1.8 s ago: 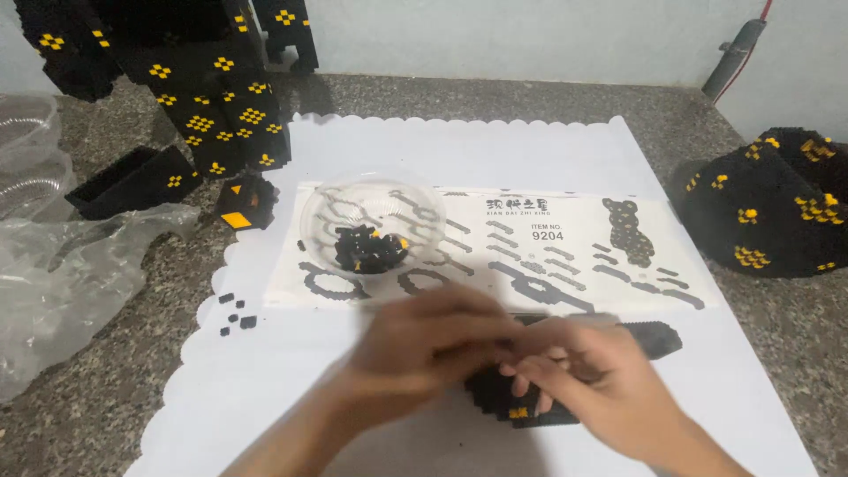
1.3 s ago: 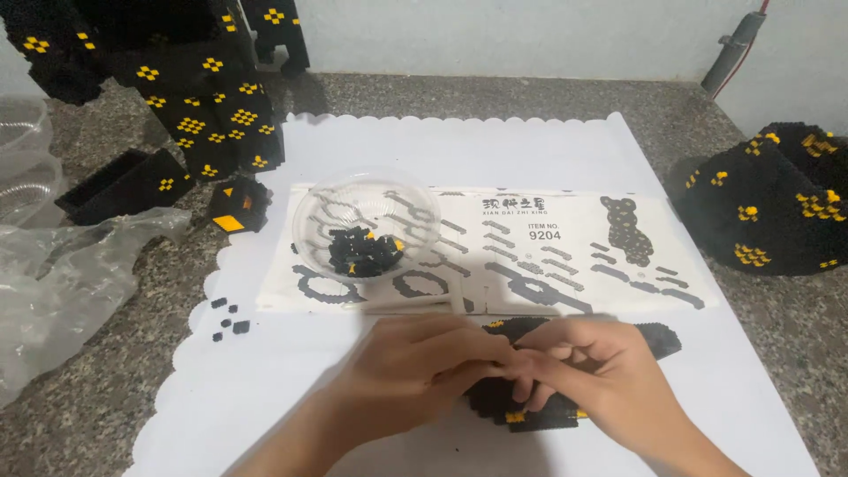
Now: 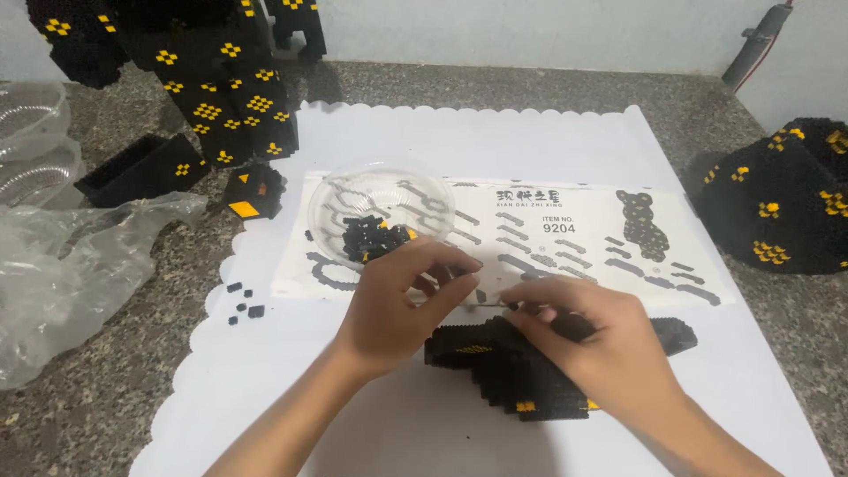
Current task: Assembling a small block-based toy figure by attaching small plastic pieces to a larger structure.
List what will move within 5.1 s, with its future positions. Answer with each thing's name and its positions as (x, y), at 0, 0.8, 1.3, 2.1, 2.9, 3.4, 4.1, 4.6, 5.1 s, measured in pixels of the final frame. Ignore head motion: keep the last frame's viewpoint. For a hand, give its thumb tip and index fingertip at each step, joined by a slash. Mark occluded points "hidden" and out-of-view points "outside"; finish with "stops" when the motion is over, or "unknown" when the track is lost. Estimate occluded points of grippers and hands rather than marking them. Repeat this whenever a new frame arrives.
tiny black brick: (511, 305) (500, 311) (495, 319) (490, 324) stops
left hand: (470, 279)/(476, 273) (479, 292)/(489, 282) (485, 301)/(483, 300) (479, 293)/(490, 293) (476, 292)/(483, 287) (475, 297)/(486, 290) (478, 296)/(486, 287) (480, 301)/(488, 290) (454, 266)/(456, 270)
right hand: (513, 320)/(504, 303) (505, 323)/(496, 307) (501, 331)/(492, 310) (502, 333)/(492, 322) (502, 333)/(495, 321) (498, 334)/(485, 318) (502, 337)/(492, 321) (500, 341)/(488, 322) (495, 338)/(487, 322)

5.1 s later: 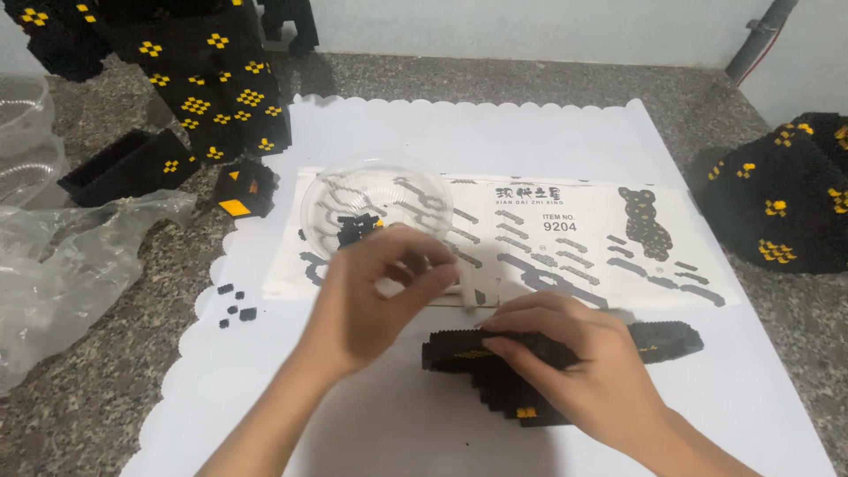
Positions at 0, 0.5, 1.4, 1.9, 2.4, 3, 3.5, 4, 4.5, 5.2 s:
tiny black brick: hidden hidden hidden hidden hidden (453, 278) (484, 324) stops
left hand: (452, 271)/(454, 274) (502, 324)/(496, 321) (357, 247)/(379, 211) (365, 245)/(375, 238) (375, 245)/(383, 234) (444, 267)/(464, 279) (482, 317)/(479, 318) (472, 340)/(477, 326) (473, 344)/(476, 328) (471, 333)/(474, 322)
right hand: (495, 344)/(487, 328) (513, 337)/(517, 301) (486, 343)/(484, 312) (486, 344)/(482, 318) (485, 343)/(482, 318) (477, 353)/(483, 312) (496, 344)/(488, 316) (500, 337)/(483, 319) (504, 339)/(485, 322) (505, 338)/(489, 324)

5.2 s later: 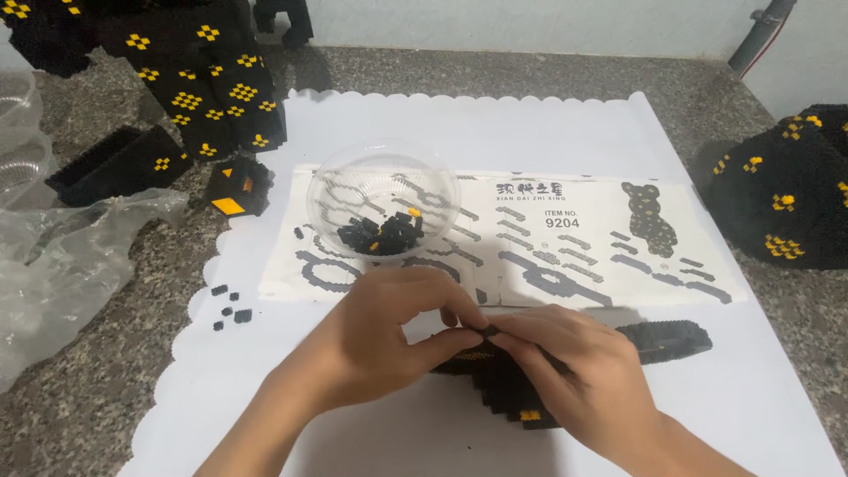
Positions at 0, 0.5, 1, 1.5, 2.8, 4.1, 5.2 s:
tiny black brick: (486, 331) (481, 330) (461, 320) (446, 333) (456, 343) stops
left hand: (474, 336)/(478, 324) (470, 330)/(472, 320) (448, 327)/(444, 319) (438, 340)/(431, 334) (443, 344)/(448, 348) (442, 342)/(445, 351) (438, 345)/(449, 346)
right hand: (510, 340)/(492, 325) (501, 343)/(481, 315) (480, 368)/(482, 323) (481, 369)/(485, 327) (486, 367)/(472, 345) (492, 368)/(473, 346) (493, 368)/(471, 346)

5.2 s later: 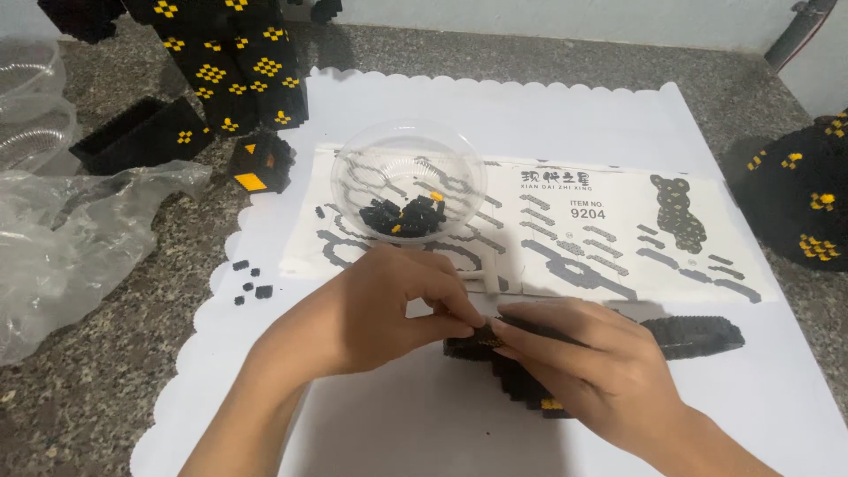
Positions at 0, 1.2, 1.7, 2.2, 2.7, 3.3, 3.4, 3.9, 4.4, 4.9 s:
flat black and yellow block assembly: (584, 358) (583, 360) (601, 373) (606, 373) stops
small white plastic hammer: (478, 274) (478, 274) (485, 273) (498, 304) (497, 315) (485, 285) (475, 241) (484, 267) (480, 278) (480, 278)
left hand: (465, 329)/(477, 330) (453, 318)/(479, 342) (447, 285)/(476, 284) (480, 302)/(468, 319) (480, 326)/(499, 316) (456, 299)/(468, 306) (459, 252)/(468, 258) (459, 274)/(483, 261) (461, 283)/(473, 279) (469, 282)/(477, 284)
right hand: (521, 355)/(500, 331) (519, 348)/(498, 329) (520, 352)/(516, 319) (518, 349)/(515, 317) (523, 348)/(505, 323) (520, 348)/(510, 319) (517, 347)/(507, 318) (513, 352)/(510, 311) stops

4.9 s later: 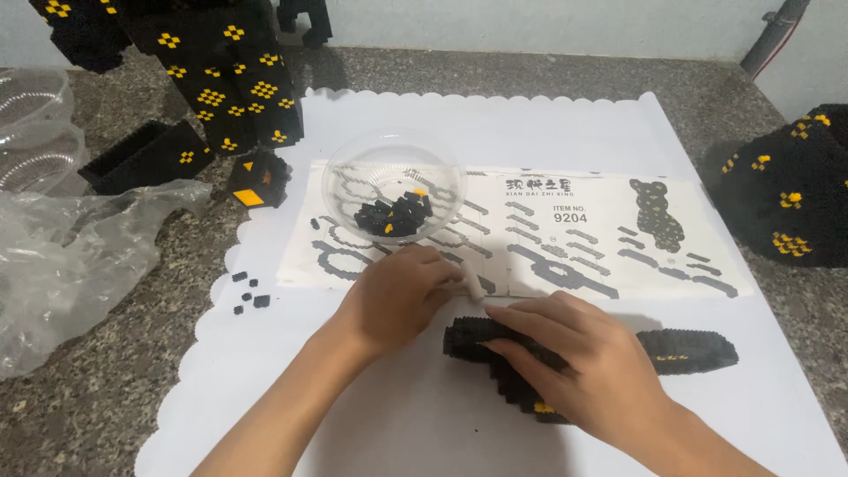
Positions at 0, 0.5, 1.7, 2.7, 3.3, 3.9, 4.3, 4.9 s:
left hand: (455, 285)/(464, 287) (447, 288)/(462, 281) (445, 290)/(465, 284) (371, 253)/(398, 201) (370, 243)/(398, 209) (383, 227)/(394, 215) (376, 227)/(386, 214) (367, 237)/(385, 205)

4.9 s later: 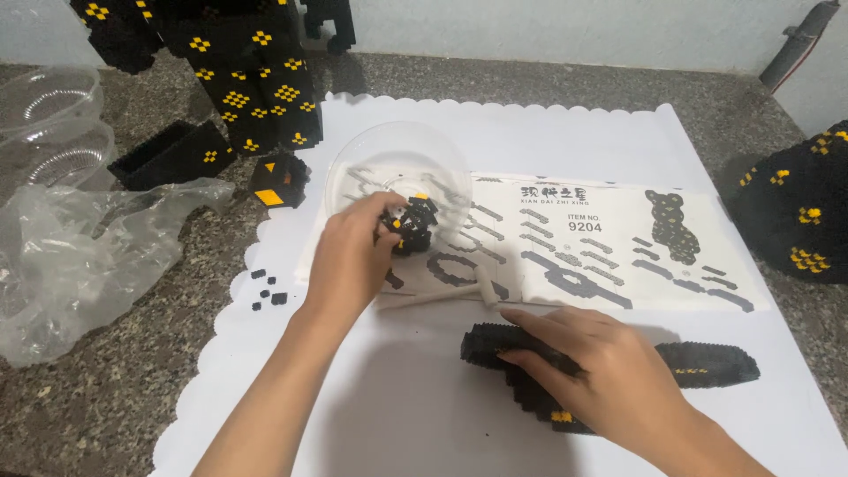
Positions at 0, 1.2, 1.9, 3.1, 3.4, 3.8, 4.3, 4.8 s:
left hand: (383, 240)/(402, 209) (361, 256)/(389, 243) (364, 257)/(393, 231) (367, 256)/(391, 242) (380, 263)/(410, 262) (381, 263)/(404, 256) (377, 261)/(409, 249) (404, 260)/(408, 253)

